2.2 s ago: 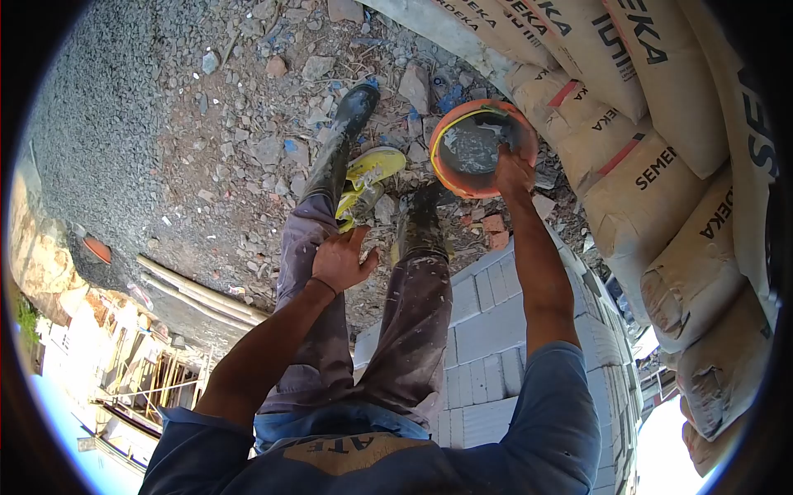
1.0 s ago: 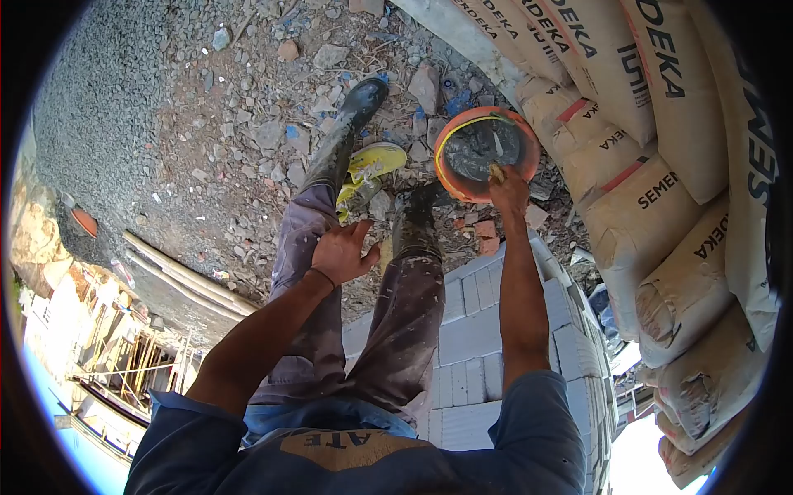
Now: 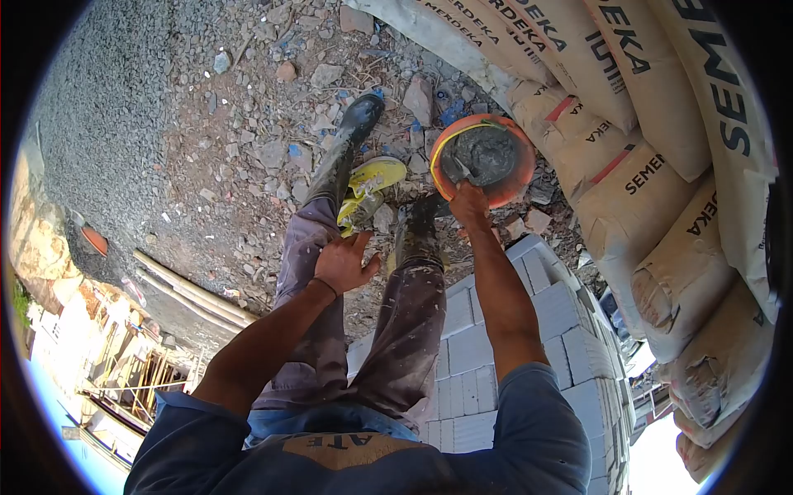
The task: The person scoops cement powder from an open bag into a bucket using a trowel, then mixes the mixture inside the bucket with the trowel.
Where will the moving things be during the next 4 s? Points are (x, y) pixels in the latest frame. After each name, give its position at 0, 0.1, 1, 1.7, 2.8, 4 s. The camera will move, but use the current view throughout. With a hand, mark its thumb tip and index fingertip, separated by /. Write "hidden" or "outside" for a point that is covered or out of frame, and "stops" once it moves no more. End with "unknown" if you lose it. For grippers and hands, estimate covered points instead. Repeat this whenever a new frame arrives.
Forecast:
metal trowel with wooden handle: (454, 172) (458, 170) (499, 165) (470, 164) (475, 172) (478, 158)
right hand: (456, 194)/(461, 182) (455, 198)/(460, 188) (492, 184)/(498, 182) (468, 185)/(472, 187) (467, 189)/(477, 184) (469, 181)/(478, 170)

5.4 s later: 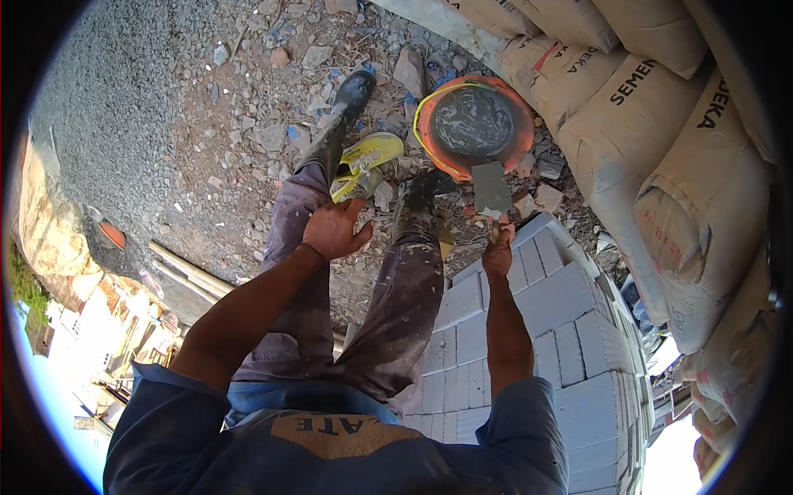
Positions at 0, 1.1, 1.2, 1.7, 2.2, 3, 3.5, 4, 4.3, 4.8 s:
metal trowel with wooden handle: (491, 194) (495, 213) (504, 210) (473, 167) (485, 146) (485, 145) (480, 166) (486, 179) (483, 171) (493, 230)
left hand: (369, 221)/(362, 200) (366, 217)/(359, 196) (364, 216)/(357, 194) (354, 212)/(345, 194) (351, 210)/(343, 192) (355, 212)/(348, 194) (382, 205)/(380, 178) (451, 114)/(460, 79) (456, 95)/(451, 80) (447, 85)/(444, 75)
right hand: (491, 237)/(503, 227) (494, 241)/(486, 260) (499, 242)/(496, 262) (489, 176)/(486, 194) (490, 161)/(499, 179) (481, 148)/(496, 150) (490, 207)/(508, 198) (494, 217)/(506, 209) (482, 210)/(492, 202) (481, 261)/(489, 258)

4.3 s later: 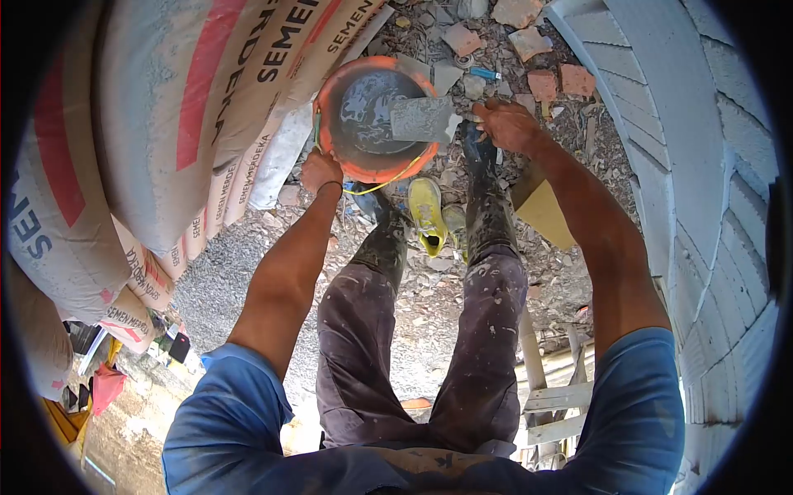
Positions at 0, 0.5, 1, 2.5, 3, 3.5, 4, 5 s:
metal trowel with wooden handle: (428, 120) (534, 114) (430, 113) (384, 101) (352, 131) (342, 150) (352, 100) (360, 142)
left hand: (332, 149)/(319, 152) (330, 151)/(322, 152) (331, 149)/(323, 149) (344, 334)/(316, 303) (343, 325)/(319, 293) (348, 322)/(324, 290) (353, 321)/(328, 289) (357, 321)/(332, 290)
right hand: (492, 127)/(483, 110) (574, 150)/(576, 135) (487, 128)/(491, 123) (390, 135)/(390, 127) (353, 162)/(360, 150) (364, 171)/(372, 157) (364, 119)/(372, 108) (365, 174)/(373, 161)

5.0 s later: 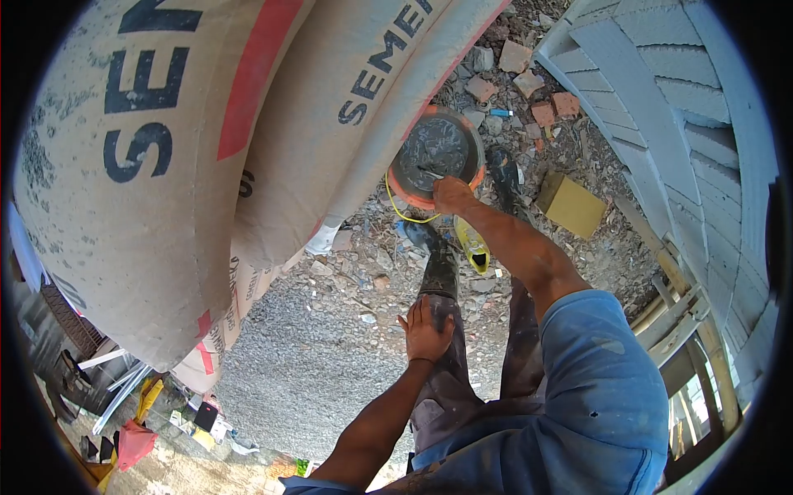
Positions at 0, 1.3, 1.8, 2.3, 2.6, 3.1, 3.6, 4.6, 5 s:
metal trowel with wooden handle: (429, 172) (432, 159) (430, 132) (438, 168) (426, 159) (445, 145) (432, 164) (429, 170) (422, 139)
left hand: (450, 316)/(424, 294) (447, 309)/(422, 285) (449, 305)/(428, 276) (451, 303)/(431, 270) (450, 303)/(429, 271) (452, 302)/(430, 272) (454, 301)/(431, 270) (465, 304)/(439, 271) (462, 305)/(435, 274)
right hand: (437, 196)/(439, 187) (418, 179)/(426, 179) (442, 150)/(444, 144) (431, 189)/(436, 185) (424, 183)/(431, 174) (450, 158)/(450, 155) (428, 190)/(432, 181) (433, 191)/(432, 180) (426, 160)/(432, 148)

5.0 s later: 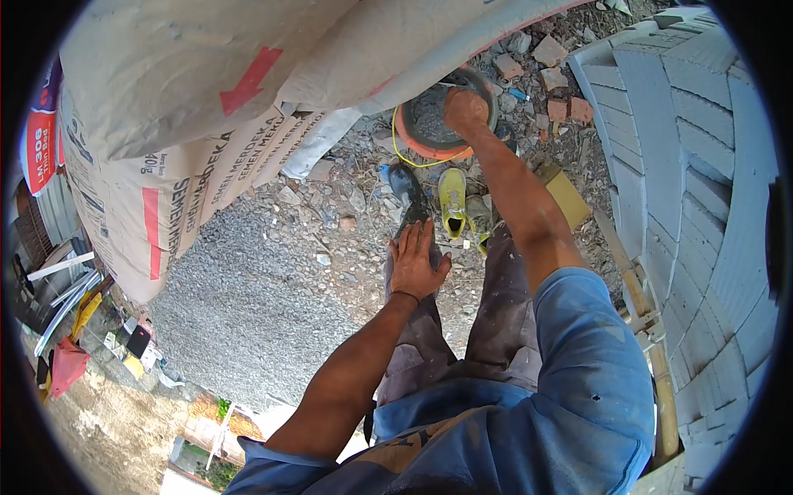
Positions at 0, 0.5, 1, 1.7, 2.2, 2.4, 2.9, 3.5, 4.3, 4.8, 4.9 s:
metal trowel with wooden handle: (449, 85) (443, 113) (437, 107) (455, 114) (441, 108) (464, 125) (472, 126) (540, 188) hidden hidden hidden
left hand: (447, 255)/(428, 216) (444, 260)/(426, 222) (446, 258)/(429, 222) (445, 257)/(429, 220) (447, 255)/(427, 218) (449, 253)/(427, 217) (440, 256)/(416, 225) (373, 280)/(335, 262) (377, 331)/(361, 321) (413, 352)/(392, 345) (404, 337)/(391, 329)
right hand: (446, 105)/(454, 96) (444, 127)/(446, 125) (452, 116)/(453, 113) (446, 127)/(450, 125) (464, 129)/(464, 132) (472, 145)/(475, 130) (495, 150)/(494, 134) (596, 226)/(589, 211) unknown

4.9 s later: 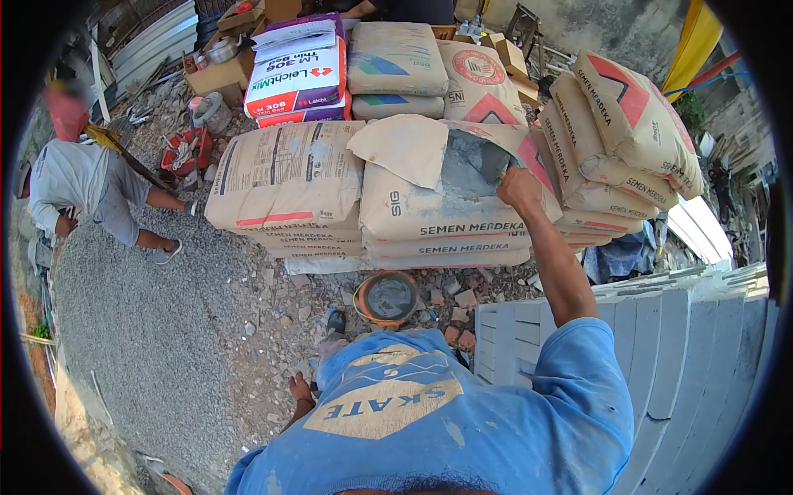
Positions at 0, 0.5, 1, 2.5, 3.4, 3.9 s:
metal trowel with wooden handle: (498, 162) (494, 151) (488, 170) (455, 173) (464, 165) (447, 215)
left hand: (305, 367)/(294, 366) (291, 329)/(284, 329) (296, 341)/(291, 346) (278, 329)/(274, 333) (271, 329)/(272, 331) (244, 294)/(239, 293)
right hand: (507, 178)/(511, 178) (504, 169)/(508, 168) (502, 190)/(508, 186) (458, 175)/(463, 183) (481, 193)/(486, 202) (436, 269)/(459, 247)

